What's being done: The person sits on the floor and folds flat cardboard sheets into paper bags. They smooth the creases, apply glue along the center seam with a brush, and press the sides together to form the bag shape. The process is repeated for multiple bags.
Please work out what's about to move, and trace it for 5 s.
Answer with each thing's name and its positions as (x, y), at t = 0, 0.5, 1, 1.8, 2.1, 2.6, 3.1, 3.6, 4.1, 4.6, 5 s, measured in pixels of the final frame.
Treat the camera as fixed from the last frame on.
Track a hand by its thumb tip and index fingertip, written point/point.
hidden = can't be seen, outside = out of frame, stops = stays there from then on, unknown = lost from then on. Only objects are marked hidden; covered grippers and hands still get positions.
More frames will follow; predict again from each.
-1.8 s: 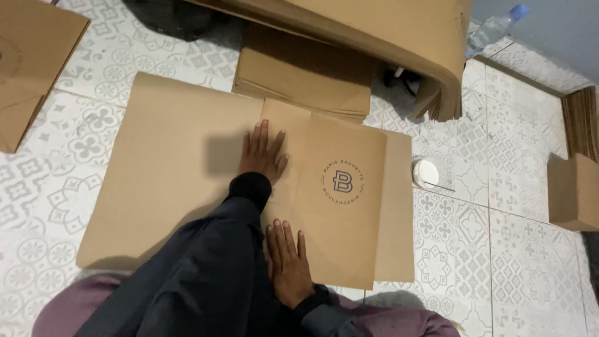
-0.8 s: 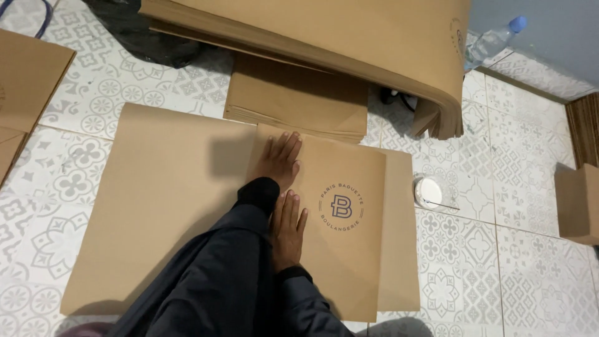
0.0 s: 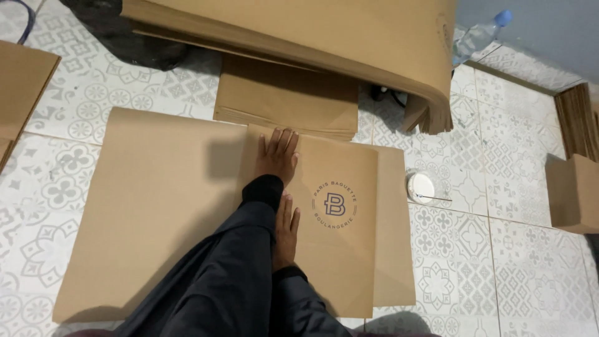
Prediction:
left hand: (297, 154)/(296, 134) (298, 155)/(297, 132) (297, 193)/(295, 168) (304, 175)/(299, 150) (308, 160)/(301, 139) (308, 148)/(300, 130) (287, 139)/(288, 129) (297, 191)/(296, 166) (295, 180)/(296, 157) (304, 151)/(300, 131) (278, 241)/(276, 221)
right hand: (283, 223)/(279, 197) (261, 271)/(268, 245) (265, 272)/(271, 246) (255, 272)/(264, 249) (258, 271)/(265, 248) (261, 272)/(265, 251) (252, 270)/(265, 244) (258, 275)/(267, 247) (256, 271)/(272, 244) stops

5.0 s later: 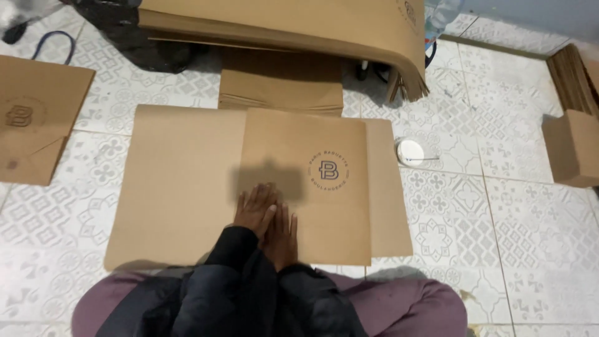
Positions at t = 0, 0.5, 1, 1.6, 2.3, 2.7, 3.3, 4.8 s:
brown paper bag sheet with logo: (304, 185) (301, 194) (302, 200) (299, 196) (302, 196) (300, 199) (297, 200) (308, 205)
left hand: (277, 208)/(275, 194) (281, 215)/(279, 196) (278, 237)/(280, 216) (283, 218)/(283, 194) (298, 224)/(294, 198) (297, 251)/(299, 237) (273, 243)/(273, 221) (265, 240)/(254, 219)
right hand: (259, 233)/(269, 208) (266, 268)/(265, 241) (259, 289)/(264, 260) (280, 287)/(270, 272) (279, 286)/(269, 270) (294, 274)/(291, 274) (356, 248)/(371, 239) (357, 252)/(375, 241)

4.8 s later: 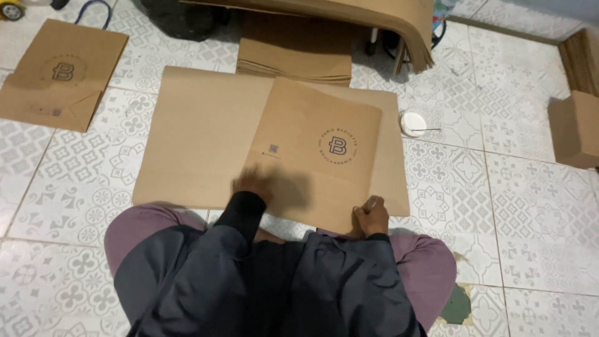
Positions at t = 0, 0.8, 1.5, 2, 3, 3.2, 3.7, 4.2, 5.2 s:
brown paper bag sheet with logo: (314, 155) (306, 124) (290, 65) (291, 62) (297, 43) stops
brown paper bag sheet with logo: (239, 142) (239, 142) (239, 142) (239, 142) (273, 142) (272, 143) (276, 139) (281, 136) (264, 138)
left hand: (273, 191)/(264, 174) (241, 172)/(237, 154) (243, 62)/(231, 50) (249, 63)/(232, 47) (276, 202)/(274, 177) (275, 201)/(274, 177) (321, 173)/(314, 160) (264, 150)/(261, 138) (259, 157)/(251, 141)
right hand: (357, 207)/(375, 199) (367, 169)/(375, 157) (338, 81)/(350, 70) (345, 82)/(358, 69) (409, 193)/(408, 183) (402, 188)/(401, 186) (356, 181)/(357, 180) (333, 138)/(339, 125) (296, 132)/(307, 116)

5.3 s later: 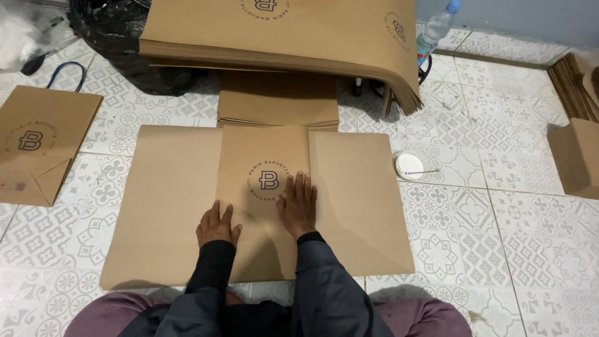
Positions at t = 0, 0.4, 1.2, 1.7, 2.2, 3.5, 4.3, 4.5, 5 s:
brown paper bag sheet with logo: (245, 201) (246, 200) (255, 202) (280, 213) (283, 210) (279, 212) (269, 199) stops
left hand: (240, 225)/(230, 207) (242, 226)/(232, 208) (251, 231)/(242, 210) (291, 197)/(283, 173) (294, 196)/(282, 171) (294, 201)/(284, 171) (288, 228)/(273, 202) stops
right hand: (277, 197)/(289, 178) (280, 198)/(291, 179) (305, 204)/(316, 185) (335, 219)/(348, 203) (331, 175)/(341, 161) (344, 228)/(349, 206) (337, 201)/(346, 182) (340, 206)/(347, 187) (349, 261)/(354, 250)

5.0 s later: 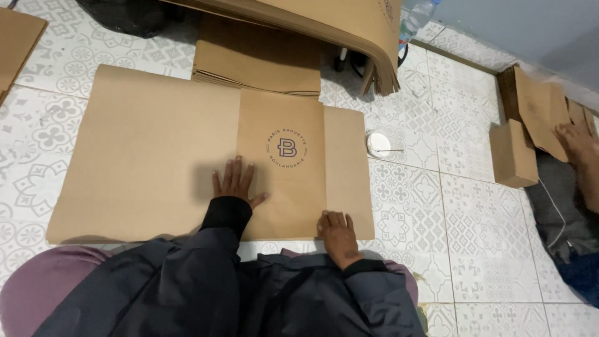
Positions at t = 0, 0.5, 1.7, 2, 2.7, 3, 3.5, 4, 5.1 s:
brown paper bag sheet with logo: (245, 161) (244, 162) (232, 169) (242, 166) (257, 168) (263, 168) (274, 166) (280, 171) (280, 168)
left hand: (267, 193)/(251, 166) (269, 196)/(251, 163) (146, 153)/(131, 150) (146, 150)/(152, 161) (149, 155)/(190, 158) (172, 140)/(180, 151) (197, 130)/(205, 121) (242, 147)/(230, 133) (244, 117)/(232, 95)
right hand: (319, 226)/(324, 218) (335, 251)/(328, 232) (217, 204)/(229, 178) (297, 180)/(313, 167) (220, 199)/(221, 176) (222, 204)/(216, 179) (220, 201)/(214, 178) (247, 142)/(259, 129) (249, 151)/(257, 136)

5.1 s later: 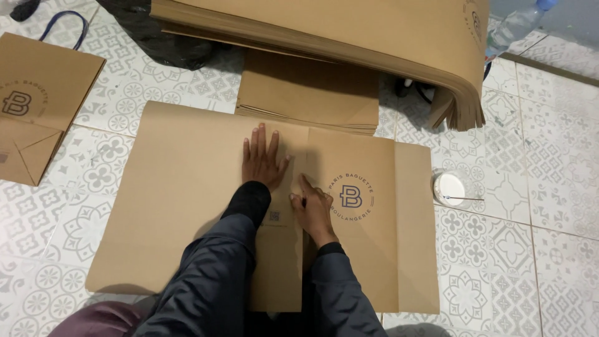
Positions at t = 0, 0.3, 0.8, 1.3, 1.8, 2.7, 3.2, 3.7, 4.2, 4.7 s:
left hand: (289, 157)/(277, 132) (289, 157)/(277, 131) (289, 158)/(276, 132) (281, 176)/(271, 150) (269, 231)/(259, 204) (270, 244)/(254, 216) (272, 247)/(254, 217) (275, 260)/(256, 228) (256, 317)/(246, 287) (269, 251)/(256, 224)
right hand: (291, 197)/(302, 178) (292, 197)/(301, 178) (293, 236)/(301, 216) (293, 243)/(301, 223) (290, 242)/(297, 222) (295, 255)/(296, 227) (293, 258)/(302, 228) (274, 274)/(279, 250) (272, 279)/(279, 252) (277, 276)/(282, 249)

